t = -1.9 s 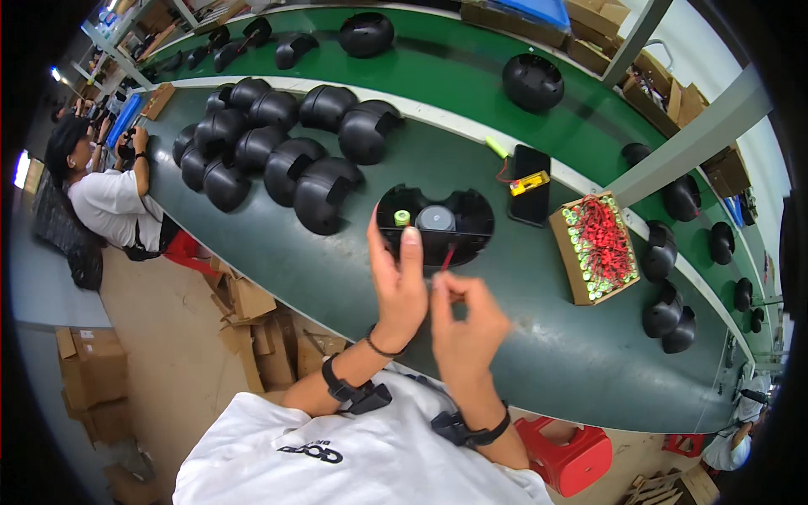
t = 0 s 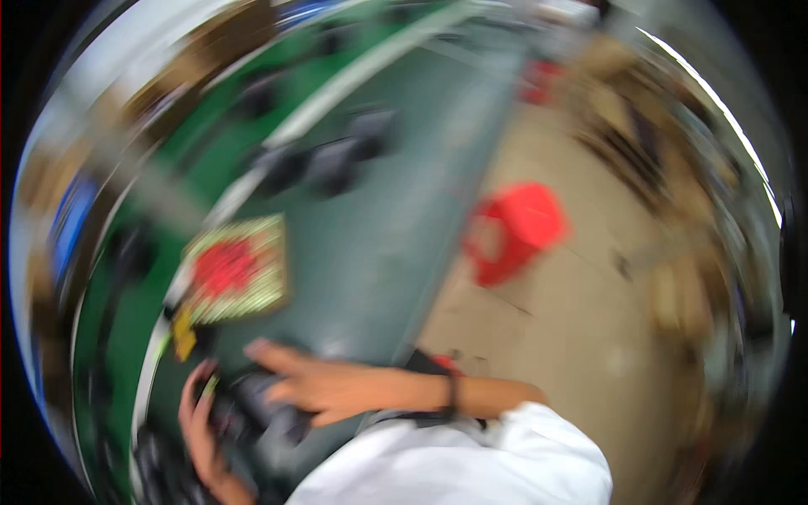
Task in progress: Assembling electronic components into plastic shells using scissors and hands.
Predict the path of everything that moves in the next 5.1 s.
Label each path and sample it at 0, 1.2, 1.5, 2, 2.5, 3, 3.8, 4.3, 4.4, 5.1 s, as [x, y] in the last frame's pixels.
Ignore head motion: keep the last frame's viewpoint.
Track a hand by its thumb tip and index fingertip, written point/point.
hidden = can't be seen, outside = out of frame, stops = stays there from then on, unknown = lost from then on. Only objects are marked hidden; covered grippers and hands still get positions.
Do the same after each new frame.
black shell half with speaker and red wires: [234, 407] [269, 410] [270, 412] [273, 410] [278, 410] [280, 409] [186, 383] [145, 325] [137, 362] [87, 411]
black plastic cover shell: [280, 407] [285, 373] [286, 374] [289, 372] [292, 370] [293, 370] [198, 340] [152, 282] [141, 316] [85, 391]
left hand: [209, 390]/[208, 361] [235, 393]/[227, 364] [236, 394]/[228, 364] [236, 392]/[228, 364] [238, 393]/[229, 363] [237, 394]/[228, 363] [163, 363]/[163, 343] [125, 318]/[131, 307] [118, 347]/[121, 333] [85, 414]/[91, 417]
right hand: [302, 418]/[274, 390] [301, 426]/[233, 354] [300, 426]/[236, 354] [301, 424]/[237, 355] [303, 425]/[240, 354] [300, 424]/[233, 357] [281, 397]/[236, 320] [311, 402]/[269, 358] stops

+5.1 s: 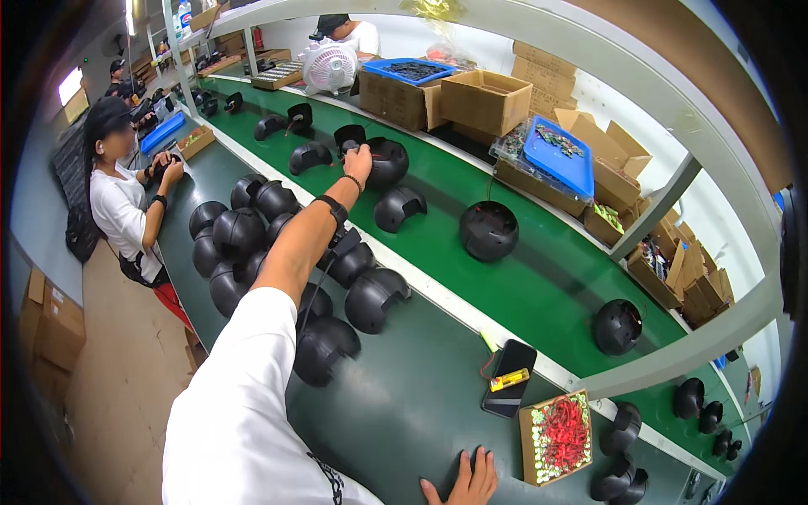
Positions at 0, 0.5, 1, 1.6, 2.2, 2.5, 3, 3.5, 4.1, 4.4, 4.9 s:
black shell half with speaker and red wires: [376, 163] [409, 183] stops
black plastic cover shell: [395, 163] [427, 187] stops
black shell half with speaker and red wires: [350, 138] [350, 138] [370, 148] [529, 429] outside [450, 473] [446, 465] [454, 465] [448, 458] stops
left hand: [362, 142]/[356, 146] [380, 146]/[354, 161] [347, 153]/[350, 156] [377, 255]/[378, 247] [432, 447]/[441, 426] [410, 443]/[406, 432] [417, 444]/[410, 439] [418, 444]/[417, 439] [415, 456]/[421, 452] [419, 454]/[423, 451] [421, 447]/[426, 443]
right hand: [424, 481]/[466, 452] [428, 481]/[469, 453] [424, 481]/[467, 454] [442, 485]/[496, 458] [430, 461]/[466, 417] [426, 459]/[459, 418] [430, 461]/[466, 420] [437, 454]/[471, 421] [437, 450]/[471, 421] [434, 451]/[476, 419] [436, 449]/[481, 417]

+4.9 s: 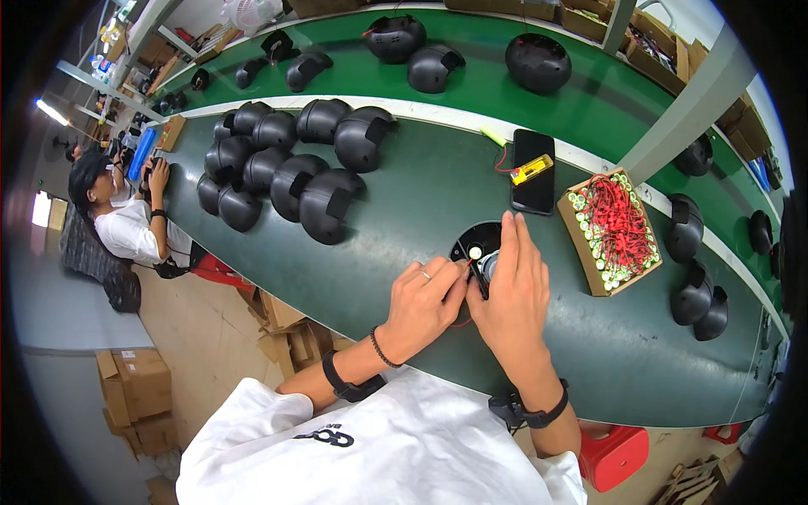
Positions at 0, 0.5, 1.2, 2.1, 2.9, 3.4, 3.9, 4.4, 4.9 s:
black shell half with speaker and red wires: [482, 255] [486, 252] [498, 239] [475, 217] [478, 213] [450, 171] [438, 185] [454, 260] [449, 260]
black plastic cover shell: [434, 68] [434, 68] [434, 68] [434, 68] [434, 68] [484, 74] [568, 161] [482, 263] [490, 260]
left hand: [462, 275]/[465, 266] [458, 279]/[462, 268] [489, 239]/[496, 192] [483, 240]/[448, 173] [434, 183]/[461, 185] [394, 144]/[424, 148] [415, 163]/[413, 135] [468, 231]/[480, 203] [467, 236]/[484, 212]
right hand: [480, 274]/[512, 215] [473, 265]/[512, 211] [502, 258]/[550, 200] [492, 240]/[502, 236] [443, 268]/[439, 250] [494, 103]/[498, 41] [625, 131]/[574, 142] [486, 236]/[501, 202] [490, 224]/[496, 214]

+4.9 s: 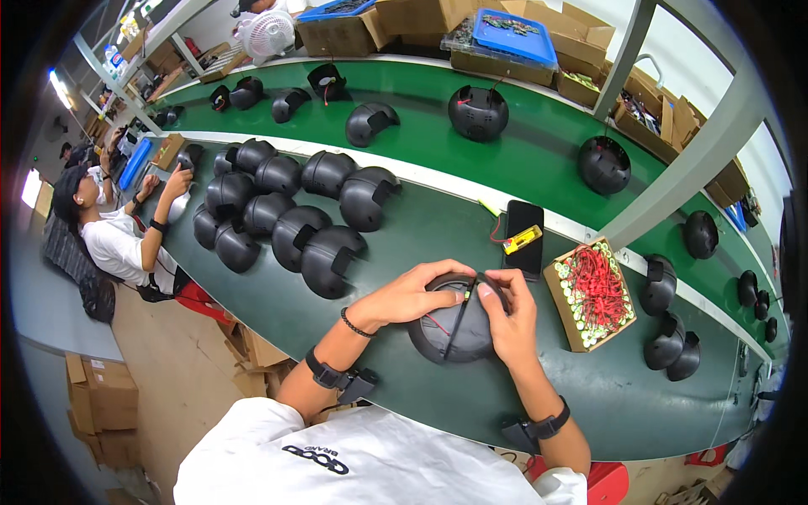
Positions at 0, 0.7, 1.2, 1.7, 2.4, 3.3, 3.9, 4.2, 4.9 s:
black shell half with speaker and red wires: [438, 318] [439, 323] [437, 323] [440, 328] [432, 112] [406, 83] [419, 93] stops
black plastic cover shell: [481, 323] [479, 324] [479, 322] [480, 330] [470, 117] [428, 81] [445, 92] stops
black shell half with speaker and red wires: [327, 82] [327, 82] [327, 82] [327, 82] [327, 82] [327, 82] [371, 82] [387, 67] [468, 338]
left hand: [460, 300]/[475, 277] [462, 304]/[475, 280] [456, 288]/[478, 281] [465, 294]/[488, 285] [411, 100]/[430, 100] [388, 79]/[390, 86] [358, 89]/[359, 94] [364, 91]/[367, 91] [441, 316]/[468, 290]
right hand: [481, 289]/[487, 279] [508, 285]/[482, 286] [505, 291]/[486, 280] [520, 294]/[496, 267] [512, 304]/[500, 271] [519, 306]/[500, 282] [504, 300]/[490, 282] [504, 296]/[499, 279] [460, 343]/[482, 278]

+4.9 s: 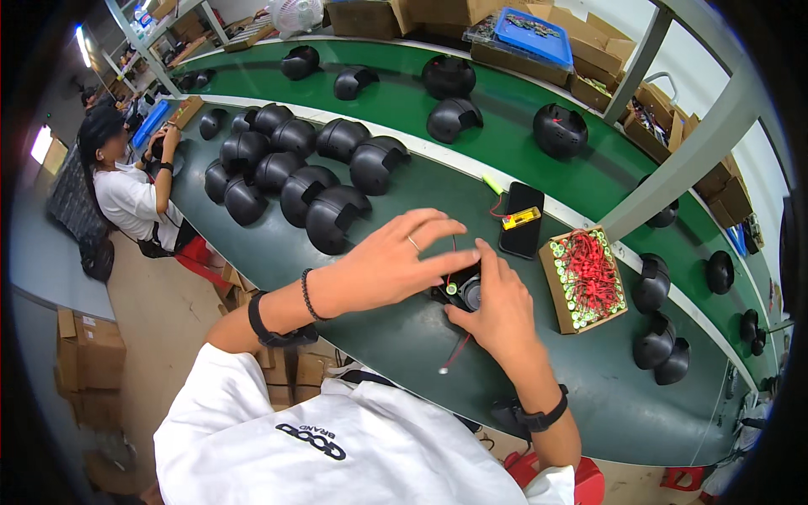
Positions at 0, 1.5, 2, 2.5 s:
black shell half with speaker and red wires: [462, 287] [474, 284] [480, 280] [485, 281]
left hand: [437, 276]/[466, 251] [446, 304]/[450, 296] [450, 295]/[453, 290] [448, 298]/[458, 289]
right hand: [453, 310]/[480, 247] [459, 299]/[495, 248] [466, 298]/[502, 245] [467, 282]/[507, 246]

